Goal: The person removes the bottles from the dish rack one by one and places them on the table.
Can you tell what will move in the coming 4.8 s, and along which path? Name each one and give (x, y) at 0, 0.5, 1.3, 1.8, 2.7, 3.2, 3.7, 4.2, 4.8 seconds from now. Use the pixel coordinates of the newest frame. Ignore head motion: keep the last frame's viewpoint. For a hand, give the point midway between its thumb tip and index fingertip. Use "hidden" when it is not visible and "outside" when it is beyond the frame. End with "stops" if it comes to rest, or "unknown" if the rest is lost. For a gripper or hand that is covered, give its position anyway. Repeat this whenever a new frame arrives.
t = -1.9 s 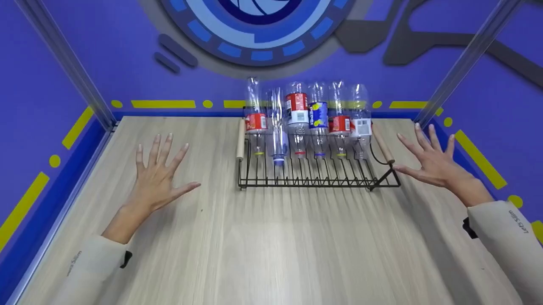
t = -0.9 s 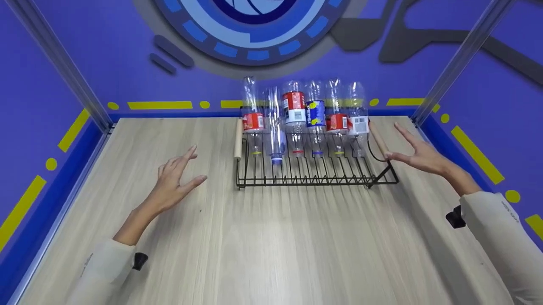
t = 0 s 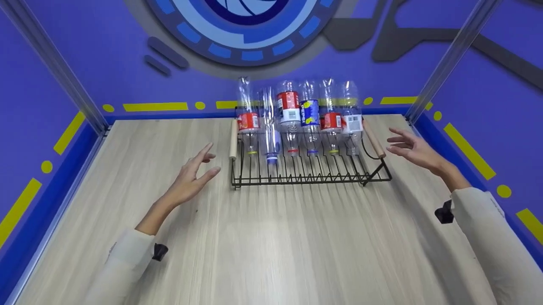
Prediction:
left hand: (219, 159) (232, 154) (237, 154) stops
right hand: (391, 141) (388, 132) (379, 122) (369, 116) (359, 116) (354, 119) (353, 125) (353, 124) (357, 116)

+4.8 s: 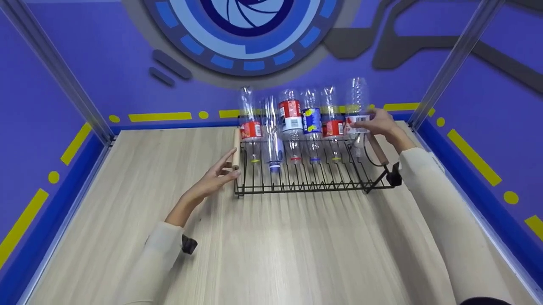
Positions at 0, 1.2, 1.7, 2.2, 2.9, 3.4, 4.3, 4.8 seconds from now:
clear bottle with white and red label: (357, 116) (344, 125) (327, 147) (321, 164) (312, 174) (302, 181) (291, 181) (271, 170)
left hand: (240, 164) (241, 164) (241, 163) (241, 164) (252, 159) (283, 188) (274, 188) (255, 177)
right hand: (359, 123) (351, 131) (338, 147) (330, 165) (321, 173) (310, 180) (325, 164) (361, 149)

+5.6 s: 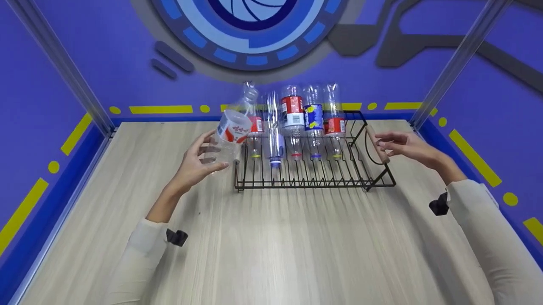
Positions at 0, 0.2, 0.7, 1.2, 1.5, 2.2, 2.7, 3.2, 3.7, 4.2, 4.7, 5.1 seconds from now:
clear bottle with white and red label: (232, 130) (226, 129) (212, 131) (208, 132) (207, 128) (216, 132) (220, 134) stops
left hand: (225, 150) (222, 151) (214, 148) (214, 149) (213, 145) (221, 148) (225, 150) (227, 148) (223, 149) (219, 159) (239, 163) (244, 166)

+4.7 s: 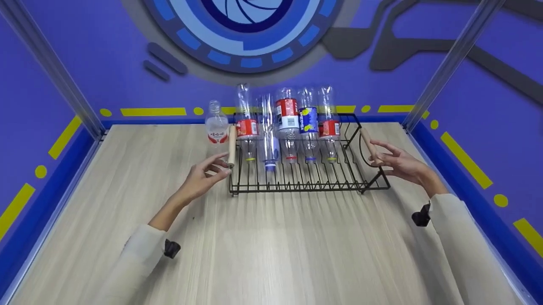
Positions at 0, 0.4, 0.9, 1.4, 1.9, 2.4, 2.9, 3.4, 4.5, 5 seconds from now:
right hand: (376, 151) (376, 151) (377, 148) (370, 134) (354, 127) (347, 127) (338, 129) (333, 131) (344, 128) (339, 130)

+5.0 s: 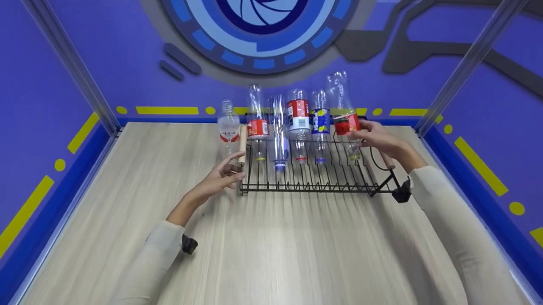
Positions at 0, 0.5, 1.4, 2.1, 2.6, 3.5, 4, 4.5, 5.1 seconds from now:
clear bottle with red label and yellow neck ring: (344, 118) (330, 141) (321, 158) (311, 167) (307, 169) (295, 161) (283, 144) (260, 123) (225, 104)
left hand: (247, 167) (247, 167) (245, 160) (278, 173) (284, 175) (273, 170) (260, 159) (242, 144) (220, 133)
right hand: (350, 132) (347, 146) (340, 160) (329, 166) (326, 168) (351, 147) (380, 142) (383, 150) (383, 151)

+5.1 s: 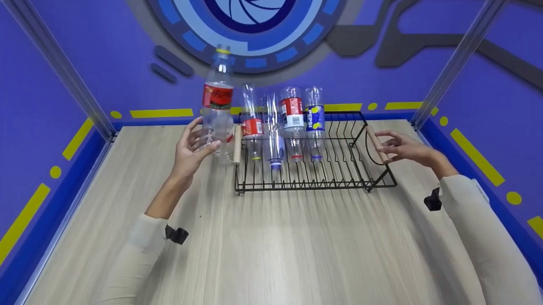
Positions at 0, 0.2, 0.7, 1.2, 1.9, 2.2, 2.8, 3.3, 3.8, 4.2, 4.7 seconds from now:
clear bottle with red label and yellow neck ring: (217, 105) (199, 105) (187, 115) (189, 122) (196, 138) (199, 139) stops
left hand: (213, 134) (210, 134) (203, 140) (200, 142) (205, 150) (206, 153) (205, 153) (209, 153) (207, 153) (204, 154) (198, 164)

